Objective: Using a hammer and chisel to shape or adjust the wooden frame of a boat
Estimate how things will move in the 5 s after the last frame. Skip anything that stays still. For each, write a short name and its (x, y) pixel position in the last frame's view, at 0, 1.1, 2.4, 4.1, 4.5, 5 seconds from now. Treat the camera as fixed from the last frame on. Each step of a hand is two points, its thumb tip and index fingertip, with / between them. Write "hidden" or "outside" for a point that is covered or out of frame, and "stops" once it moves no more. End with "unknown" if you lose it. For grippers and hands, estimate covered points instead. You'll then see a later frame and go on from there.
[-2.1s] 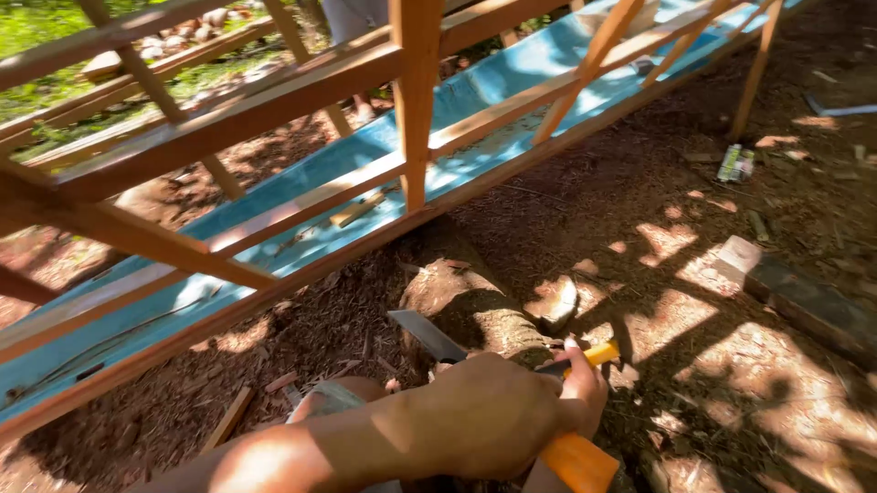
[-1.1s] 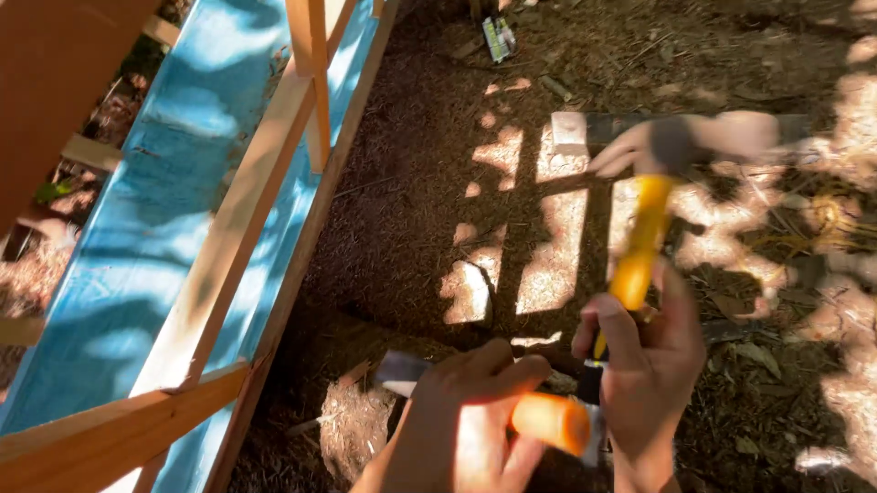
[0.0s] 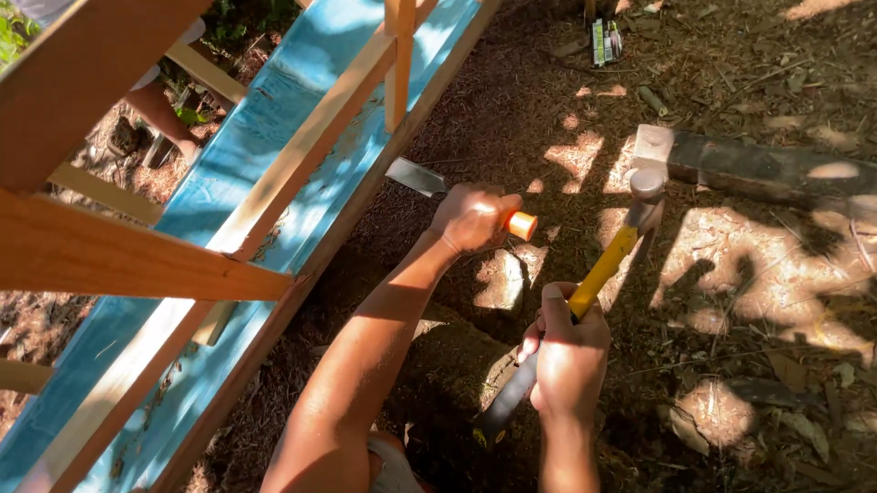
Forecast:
claw hammer with yellow and black handle: (581, 300) (565, 284) (560, 305) (667, 352) (627, 309) (528, 304)
left hand: (504, 213)/(514, 207) (515, 201)/(515, 199) (513, 179)/(502, 199) (509, 209)/(504, 214) (503, 212)/(490, 218) (498, 197)/(497, 207)
right hand: (551, 289)/(550, 296) (541, 269)/(540, 275) (538, 299)/(529, 307) (609, 310)/(608, 327) (572, 297)/(577, 306) (499, 303)/(499, 309)

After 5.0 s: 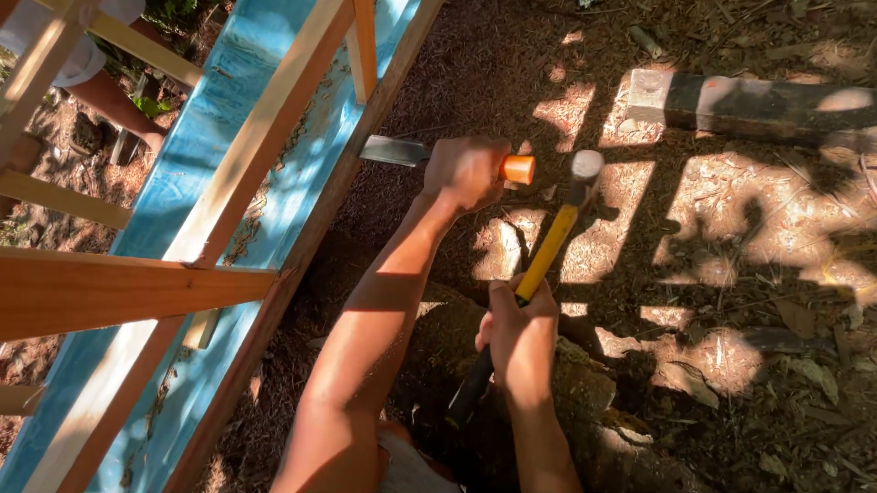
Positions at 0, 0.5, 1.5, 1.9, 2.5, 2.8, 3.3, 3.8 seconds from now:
chisel with orange handle: (447, 159) (439, 176) (434, 184) (430, 191) (430, 193) (430, 193) (429, 193) (423, 212)
claw hammer with yellow and black handle: (528, 285) (591, 292) (507, 301) (580, 298) (519, 310) (726, 392) (546, 310) (597, 311)
left hand: (486, 167)/(486, 179) (489, 176)/(483, 186) (478, 190)/(484, 182) (482, 205)/(477, 199) (484, 213)/(476, 201) (483, 202)/(477, 199) (486, 218)/(477, 208) (484, 216)/(475, 214)
right hand: (496, 286)/(496, 292) (547, 284)/(559, 297) (475, 304)/(486, 314) (544, 291)/(543, 304) (503, 315)/(501, 324) (687, 370)/(656, 358) (535, 297)/(513, 327) (580, 305)/(559, 330)

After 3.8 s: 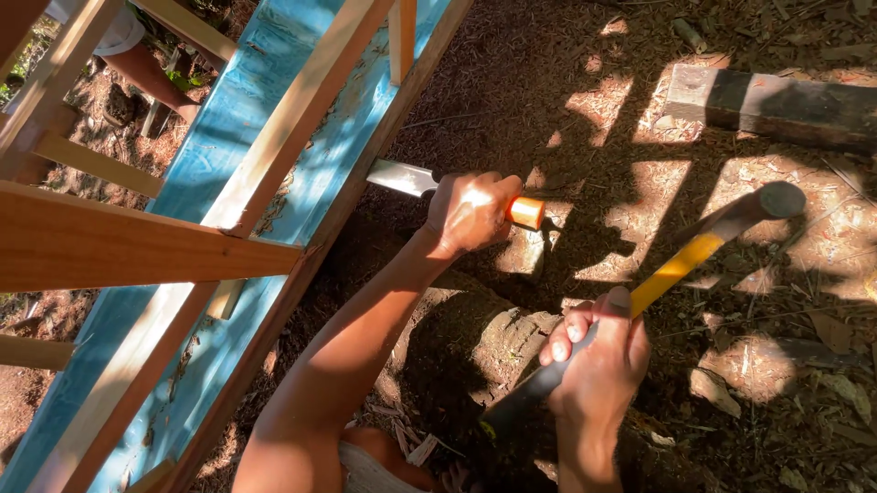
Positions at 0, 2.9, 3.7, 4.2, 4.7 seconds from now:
chisel with orange handle: (455, 192) (455, 202) (452, 205) (454, 206) (448, 215)
claw hammer with yellow and black handle: (634, 303) (629, 330) (507, 335) (498, 337) (562, 318)
left hand: (518, 199)/(508, 197) (505, 221)/(505, 214) (497, 231)/(497, 221) (508, 225)/(502, 223) (496, 242)/(500, 228)
right hand: (616, 296)/(593, 319) (614, 321)/(577, 337) (489, 320)/(484, 349) (482, 320)/(475, 363) (543, 306)/(536, 332)

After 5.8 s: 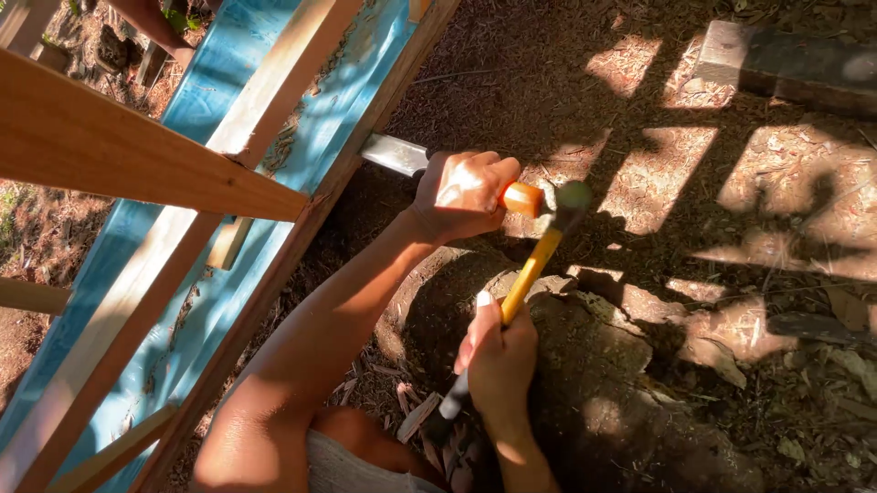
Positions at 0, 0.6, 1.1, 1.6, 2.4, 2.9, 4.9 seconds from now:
chisel with orange handle: (451, 173) (450, 179) (448, 188) (448, 188) (445, 188) (451, 179) (441, 211)
claw hammer with yellow and black handle: (511, 304) (514, 306) (595, 306) (560, 316) (678, 364) (530, 314) (565, 326)
left hand: (494, 201)/(497, 189) (498, 200)/(499, 190) (499, 207)/(498, 202) (499, 214)/(497, 201) (496, 204)/(496, 199) (502, 197)/(503, 196) (500, 234)/(495, 217)
right hand: (487, 298)/(480, 322) (490, 297)/(486, 325) (565, 295)/(561, 317) (533, 306)/(531, 329) (632, 328)/(620, 345) (496, 306)/(496, 339) (521, 312)/(523, 335)

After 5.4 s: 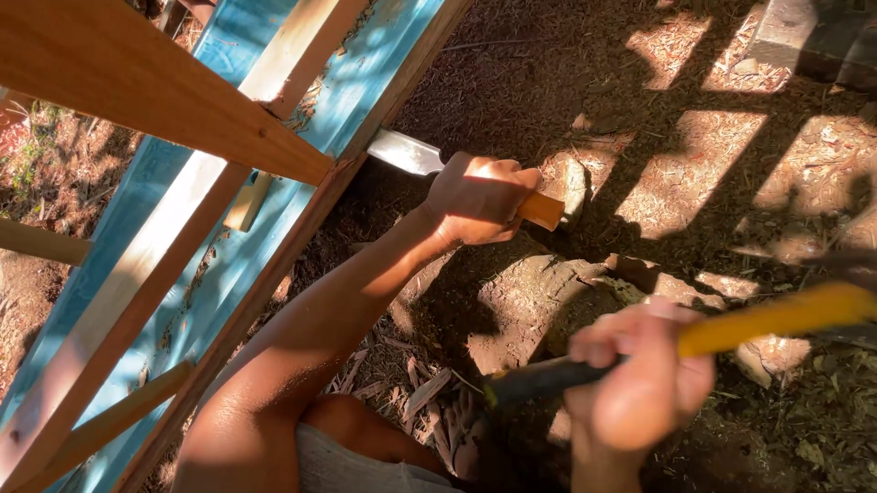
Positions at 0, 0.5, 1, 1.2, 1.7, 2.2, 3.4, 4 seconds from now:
chisel with orange handle: (465, 178) (463, 184) (471, 169) (465, 181) (455, 200) (455, 187) (443, 208) (439, 212)
claw hammer with yellow and black handle: (706, 336) (643, 329) (520, 310) (539, 305) (566, 325) (733, 384) (491, 337) (517, 323)
left hand: (520, 211)/(518, 197) (521, 215)/(515, 199) (521, 192)/(522, 188) (520, 210)/(518, 198) (519, 217)/(508, 212) (508, 225)/(509, 205) (492, 236)/(491, 223) (488, 248)/(481, 236)
right hand: (639, 322)/(638, 345) (589, 304)/(584, 320) (484, 300)/(489, 324) (499, 296)/(506, 327) (515, 301)/(518, 325) (663, 332)/(656, 357) (462, 322)/(460, 348) (478, 309)/(480, 337)

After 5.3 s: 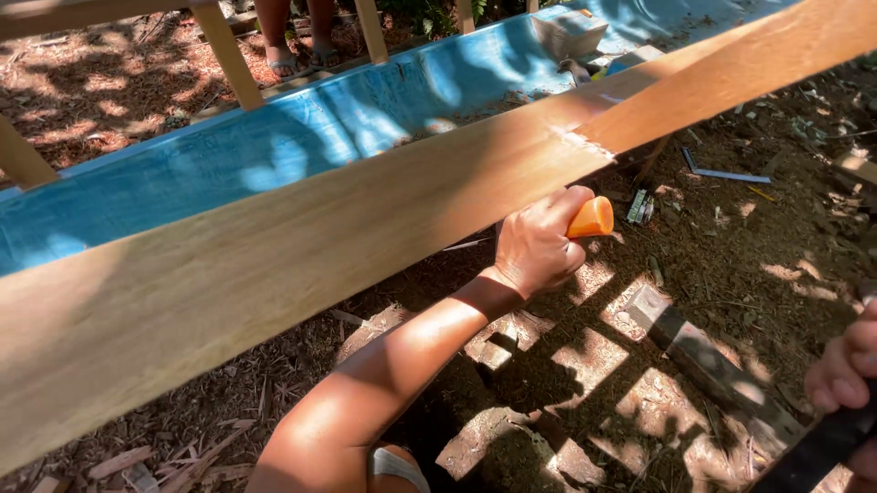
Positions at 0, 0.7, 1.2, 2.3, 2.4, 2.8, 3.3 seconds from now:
chisel with orange handle: (548, 227) (524, 231) (533, 248) (498, 229) (499, 226) (499, 258) (541, 245)
claw hammer with yellow and black handle: (829, 441) hidden hidden (651, 334) (763, 407) (602, 329) (697, 372)
left hand: (569, 244)/(590, 204) (559, 241)/(569, 180) (588, 253)/(595, 226) (537, 228)/(558, 200) (533, 232)/(554, 198) (573, 264)/(555, 258) (612, 237)/(586, 245)

